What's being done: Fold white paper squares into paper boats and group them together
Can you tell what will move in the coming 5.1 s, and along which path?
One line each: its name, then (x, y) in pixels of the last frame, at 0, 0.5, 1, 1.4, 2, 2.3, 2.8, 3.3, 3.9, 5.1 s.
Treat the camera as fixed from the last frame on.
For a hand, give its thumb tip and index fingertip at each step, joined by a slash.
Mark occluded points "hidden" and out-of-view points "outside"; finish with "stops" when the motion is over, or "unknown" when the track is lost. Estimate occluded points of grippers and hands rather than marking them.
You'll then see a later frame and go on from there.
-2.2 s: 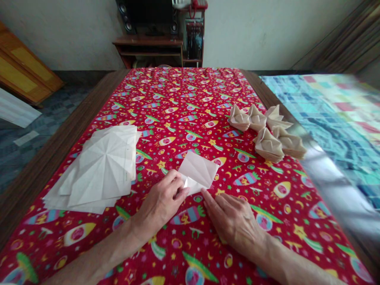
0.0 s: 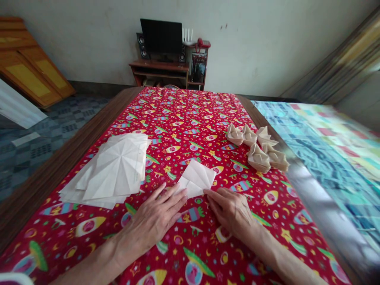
white folded paper square: (195, 180) (194, 181) (198, 197) (193, 193) (196, 186) (195, 183) (194, 181) (194, 181) (195, 180) (198, 183)
left hand: (180, 212)/(190, 200) (179, 204)/(189, 196) (189, 188)/(196, 185) (181, 208)/(191, 198) (184, 199)/(194, 188) (183, 203)/(193, 192) (184, 205)/(196, 193) (185, 207)/(197, 194) (182, 208)/(196, 196) (193, 197)/(199, 192)
right hand: (212, 197)/(206, 193) (217, 177)/(208, 175) (211, 214)/(212, 218) (201, 217)/(200, 217) (203, 205)/(199, 207) (203, 190)/(210, 198) (203, 185)/(210, 194) (203, 185)/(209, 191) (201, 213)/(190, 197) (216, 203)/(211, 199)

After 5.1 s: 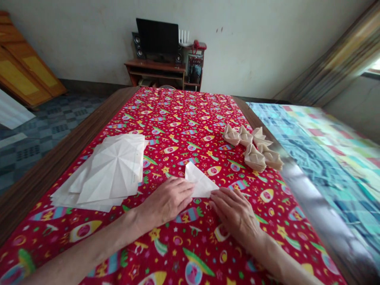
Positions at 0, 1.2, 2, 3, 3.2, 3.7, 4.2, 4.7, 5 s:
left hand: (192, 198)/(197, 193) (188, 180)/(191, 170) (194, 182)/(198, 163) (187, 174)/(186, 174) (185, 174)/(185, 177) (175, 185)/(191, 178) (199, 202)/(206, 182) (180, 201)/(191, 184) (179, 187)/(185, 183)
right hand: (214, 203)/(209, 199) (209, 172)/(207, 170) (205, 175)/(205, 172) (205, 172)/(205, 175) (210, 171)/(208, 176) (214, 181)/(207, 180) (212, 192)/(202, 180) (216, 197)/(208, 180) (210, 181)/(209, 181)

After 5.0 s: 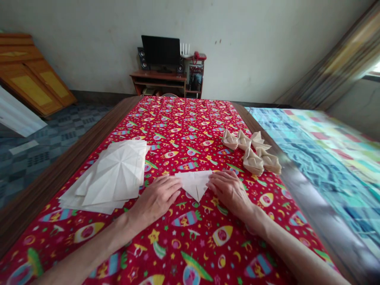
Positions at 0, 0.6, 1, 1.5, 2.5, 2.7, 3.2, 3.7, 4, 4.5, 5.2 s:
white folded paper square: (195, 183) (196, 185) (199, 170) (194, 181) (192, 180) (192, 180) (192, 180) (195, 178) (194, 177) (193, 179) (191, 178)
left hand: (178, 190)/(185, 186) (187, 186)/(183, 182) (184, 168)/(186, 172) (180, 187)/(185, 188) (179, 185)/(175, 188) (176, 185)/(174, 189) (179, 181)/(184, 177) (194, 202)/(201, 185) (195, 200)/(201, 185) (183, 200)/(192, 186) (183, 184)/(188, 178)
right hand: (208, 184)/(208, 184) (206, 182)/(203, 166) (209, 171)/(209, 174) (209, 187)/(203, 187) (206, 181)/(212, 187) (206, 181)/(211, 187) (205, 181)/(210, 186) (206, 180)/(211, 187) (207, 184)/(201, 177) (209, 203)/(200, 187) (196, 187)/(199, 186)

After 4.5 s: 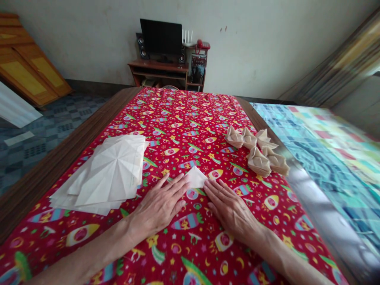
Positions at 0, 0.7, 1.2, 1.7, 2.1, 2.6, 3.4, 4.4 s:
white folded paper square: (195, 179) (192, 177) (190, 174) (184, 170) (192, 177) (192, 181) (192, 185) (193, 185)
left hand: (184, 202)/(193, 186) (184, 184)/(189, 178) (184, 181)/(190, 171) (189, 174)/(193, 162) (184, 174)/(194, 160) (187, 174)/(195, 175) (182, 181)/(191, 174) (186, 190)/(190, 189)
right hand: (211, 205)/(202, 188) (197, 187)/(200, 187) (197, 182)/(194, 181) (193, 178)/(191, 177) (200, 173)/(196, 169) (202, 177)/(193, 172) (202, 181)/(194, 176) (202, 184)/(194, 176)

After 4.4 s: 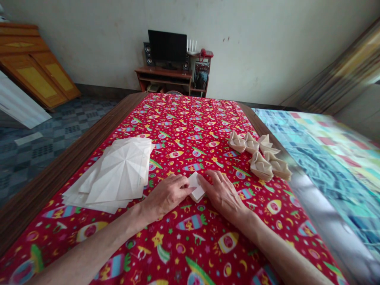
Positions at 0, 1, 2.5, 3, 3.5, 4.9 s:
left hand: (190, 192)/(194, 191) (188, 184)/(186, 187) (183, 183)/(183, 188) (191, 180)/(181, 185) (191, 181)/(190, 179) (177, 194)/(184, 178)
right hand: (205, 187)/(198, 178) (204, 184)/(205, 188) (205, 183)/(208, 188) (204, 181)/(208, 186) (204, 180)/(208, 186) (204, 206)/(195, 190)

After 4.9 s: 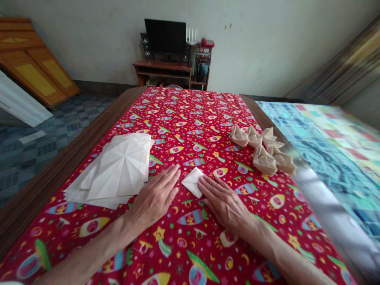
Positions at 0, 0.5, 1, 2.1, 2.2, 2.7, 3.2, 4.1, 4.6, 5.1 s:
white folded paper square: (195, 182) (196, 182) (199, 180) (201, 175) (199, 179) (198, 183) (199, 182) (197, 176) stops
left hand: (178, 190)/(185, 173) (181, 186)/(187, 180) (193, 175)/(189, 182) (193, 172)/(195, 166) (193, 173)/(195, 170) (191, 182)/(196, 183) (189, 191)/(197, 187) (190, 178)/(189, 183) (190, 174)/(185, 179) (192, 196)/(203, 178)
right hand: (206, 201)/(196, 185) (213, 194)/(200, 184) (200, 190)/(199, 177) (209, 174)/(211, 181) (207, 176)/(210, 183) (208, 185)/(210, 186) (208, 194)/(202, 192) (204, 178)/(204, 182) (203, 175)/(207, 181) (203, 175)/(207, 179)

